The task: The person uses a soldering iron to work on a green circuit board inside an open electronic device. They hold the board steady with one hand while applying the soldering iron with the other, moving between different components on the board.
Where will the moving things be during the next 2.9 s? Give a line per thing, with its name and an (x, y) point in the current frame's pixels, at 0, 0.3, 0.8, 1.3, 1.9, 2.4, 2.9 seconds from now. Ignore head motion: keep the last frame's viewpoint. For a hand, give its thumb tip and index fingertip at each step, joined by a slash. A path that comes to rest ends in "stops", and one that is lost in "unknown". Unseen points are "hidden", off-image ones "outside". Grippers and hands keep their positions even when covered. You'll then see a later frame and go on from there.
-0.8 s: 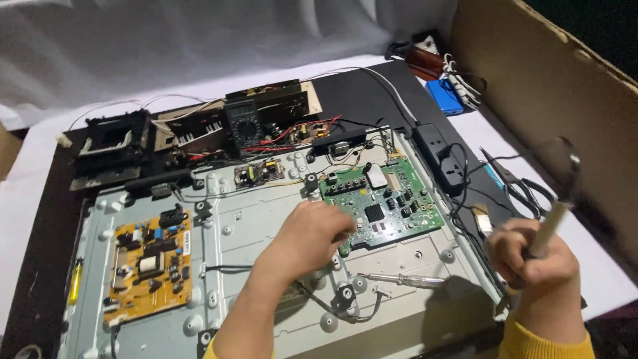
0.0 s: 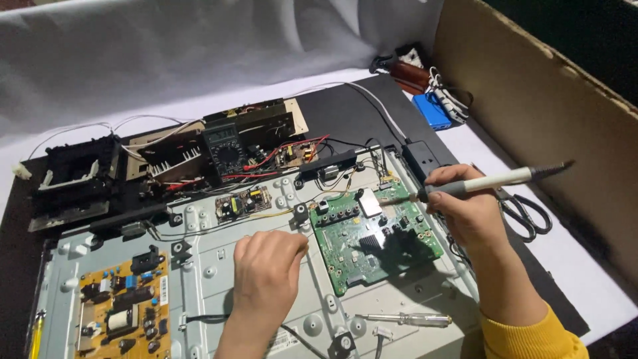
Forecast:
soldering iron with white and gray handle: (473, 185) (450, 191) (425, 208) (420, 213) stops
left hand: (300, 249)/(304, 248) (298, 246)/(306, 243) (313, 240)/(317, 235) (318, 240)/(322, 235) (322, 242)/(325, 235) stops
right hand: (432, 196)/(441, 181) (414, 202)/(420, 193) (387, 215)/(392, 207) (385, 217)/(387, 211) stops

